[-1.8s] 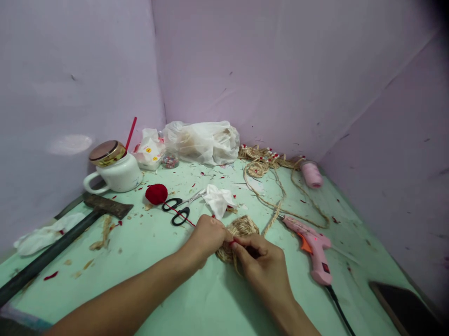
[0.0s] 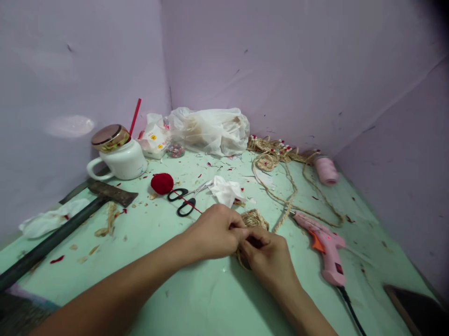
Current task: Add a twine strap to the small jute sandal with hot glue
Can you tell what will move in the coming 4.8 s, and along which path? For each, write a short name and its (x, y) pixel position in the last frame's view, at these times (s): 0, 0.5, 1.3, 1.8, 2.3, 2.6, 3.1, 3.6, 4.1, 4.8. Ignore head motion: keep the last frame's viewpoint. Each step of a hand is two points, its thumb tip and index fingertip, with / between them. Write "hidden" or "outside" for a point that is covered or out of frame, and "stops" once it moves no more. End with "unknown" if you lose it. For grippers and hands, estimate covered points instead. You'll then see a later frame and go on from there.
short jute twine strap: (240, 254) (240, 252) (237, 241) (239, 238) (237, 237) (238, 235) (242, 231) (247, 232) (248, 231) (251, 236)
red yarn strand: (199, 211) (238, 236) (236, 235) (238, 233) (237, 233) (237, 230) (236, 231) (244, 233) (248, 230) (250, 239)
left hand: (243, 232)/(239, 244) (233, 235)/(238, 239) (229, 234)/(239, 236) (233, 231)/(240, 235) (232, 231)/(238, 235) (228, 229)/(232, 230) (226, 220)/(237, 218) (242, 220)/(228, 230) (242, 229)/(239, 237) (240, 229)/(235, 238)
right hand: (239, 235)/(231, 236) (238, 235)/(239, 238) (242, 243)/(238, 246) (247, 237)/(241, 240) (246, 234)/(242, 238) (247, 235)/(244, 239) (251, 236)/(251, 243) (257, 241)/(252, 235) (255, 240)/(252, 247) (255, 239)/(263, 256)

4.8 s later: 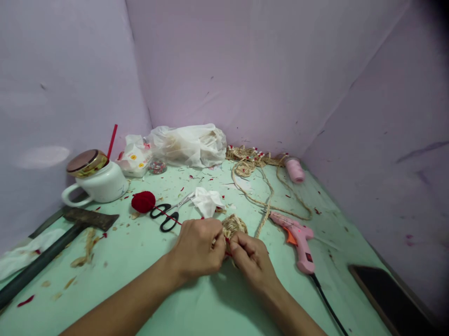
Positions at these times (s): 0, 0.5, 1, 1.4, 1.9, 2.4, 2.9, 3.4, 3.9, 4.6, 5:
black-handled scissors: (170, 214) (170, 214) (174, 207) (170, 193) (172, 188) (226, 234) (229, 235) (229, 241) (229, 242) (224, 238) (225, 234)
short jute twine strap: (228, 242) (235, 239) (205, 259) (209, 251) (212, 249) (238, 228) (239, 234) (238, 239) (237, 236) (244, 231) (239, 234)
red yarn strand: (227, 245) (221, 234) (184, 259) (185, 250) (187, 247) (190, 216) (189, 215) (192, 221) (190, 219) (195, 215) (190, 215)
crumpled white tissue: (207, 201) (207, 201) (207, 201) (194, 186) (180, 173) stops
left hand: (219, 237)/(215, 246) (216, 216)/(214, 232) (164, 221)/(171, 210) (164, 206)/(168, 202) (170, 179)/(181, 190) (226, 250)/(227, 242) (222, 254)/(228, 243) (223, 263)/(232, 255) (223, 257)/(228, 261) (215, 251)/(224, 231) (217, 249)/(223, 236)
right hand: (231, 244)/(239, 259) (233, 230)/(231, 248) (205, 264)/(206, 276) (210, 258)/(209, 265) (211, 253)/(212, 262) (239, 226)/(233, 222) (237, 228)/(233, 222) (237, 234)/(231, 231) (237, 233)/(229, 235) (245, 223)/(243, 221) (239, 226)/(235, 225)

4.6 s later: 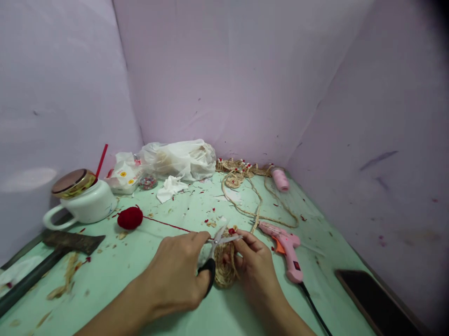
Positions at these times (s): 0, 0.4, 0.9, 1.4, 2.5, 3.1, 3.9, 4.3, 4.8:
black-handled scissors: (213, 252) (214, 248) (180, 207) (180, 214) stops
short jute twine strap: (232, 244) (227, 247) (220, 257) (218, 258) (216, 266) (218, 265) (215, 263) (212, 266) (215, 263)
red yarn strand: (184, 230) (179, 231) (197, 251) (211, 240) (212, 241) (215, 256) (213, 254) (213, 259) (179, 237)
left hand: (204, 267)/(213, 245) (206, 265)/(213, 251) (179, 216)/(177, 204) (209, 244)/(214, 244) (206, 250)/(210, 254) (211, 259)/(214, 266) (206, 256)/(210, 266) (207, 259)/(208, 269) (211, 263)/(215, 264)
right hand: (232, 235)/(231, 233) (227, 238)/(225, 238) (217, 244)/(225, 245) (217, 256)/(214, 245) (211, 250)/(219, 253) (219, 258)/(219, 258) (214, 255)/(224, 257) (210, 263)/(222, 263) (211, 260)/(214, 265)

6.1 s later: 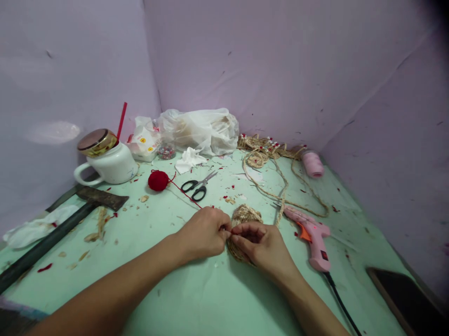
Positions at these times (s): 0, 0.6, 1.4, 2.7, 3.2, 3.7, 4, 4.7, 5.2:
short jute twine strap: (232, 240) (236, 238) (233, 237) (234, 235) (237, 234) (237, 230) (238, 230) (239, 230) (240, 237)
red yarn strand: (195, 203) (231, 233) (230, 231) (189, 206) (190, 204) (237, 225) (191, 201) (193, 198) (239, 230)
left hand: (224, 233)/(228, 241) (217, 237)/(223, 242) (223, 234)/(227, 244) (224, 235)/(229, 240) (230, 231)/(234, 236) (231, 231)/(231, 237) (234, 231)/(234, 236) (236, 229)/(235, 237) (239, 231)/(238, 235)
right hand: (230, 237)/(232, 236) (234, 232)/(239, 237) (233, 230)/(238, 239) (240, 238)/(232, 235) (236, 230)/(237, 231) (244, 232)/(236, 228) (246, 231)/(235, 233) (247, 230)/(239, 232) (248, 240)/(238, 237)

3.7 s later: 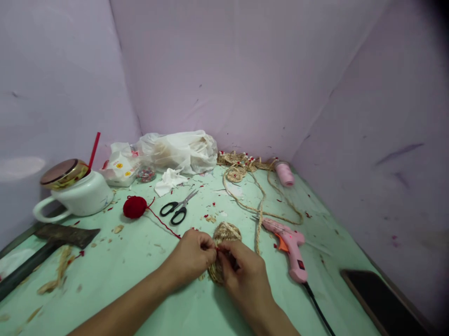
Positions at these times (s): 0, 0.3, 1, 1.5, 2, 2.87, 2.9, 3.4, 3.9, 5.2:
short jute twine strap: (217, 252) (217, 252) (219, 252) (219, 259) (217, 256) (220, 257) (220, 258) (222, 258) (224, 258) (230, 256)
red yarn strand: (216, 246) (168, 227) (171, 223) (219, 252) (218, 253) (220, 253) (220, 254) (218, 253) (222, 256) (229, 254)
left hand: (211, 255)/(212, 260) (214, 253)/(214, 260) (216, 251)/(216, 260) (218, 253)/(217, 257) (215, 257)/(214, 260) (217, 256)/(216, 257) (217, 255)/(216, 257) (211, 252)/(212, 251) (221, 254)/(211, 263) (230, 257)/(221, 267)
right hand: (223, 253)/(215, 250) (225, 252)/(215, 255) (228, 251)/(220, 254) (228, 262)/(218, 260) (223, 258)/(216, 257) (225, 256)/(222, 262) (226, 256)/(222, 262) (230, 257)/(229, 263) (234, 254)/(227, 251) (236, 250)/(236, 263)

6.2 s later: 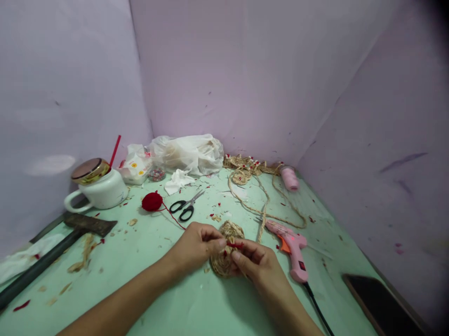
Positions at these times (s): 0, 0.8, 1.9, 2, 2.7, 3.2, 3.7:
black-handled scissors: (187, 205) (191, 203) (234, 273) (234, 272) (230, 264) (228, 263) (219, 249)
short jute twine strap: (229, 249) (244, 260) (263, 252) (260, 251) (255, 255) (252, 255) (249, 245)
red yarn strand: (230, 245) (214, 245) (218, 222) (217, 226) (213, 227) (212, 230) (188, 225)
left hand: (225, 239)/(224, 244) (185, 214)/(188, 209) (241, 304)/(243, 283) (240, 303)/(242, 287) (238, 294)/(242, 266) (238, 290)/(243, 265) (214, 262)/(228, 251)
right hand: (230, 253)/(226, 248) (237, 243)/(235, 252) (260, 236)/(261, 246) (258, 238)/(259, 248) (251, 241)/(255, 252) (249, 241)/(254, 256) (247, 243)/(244, 252)

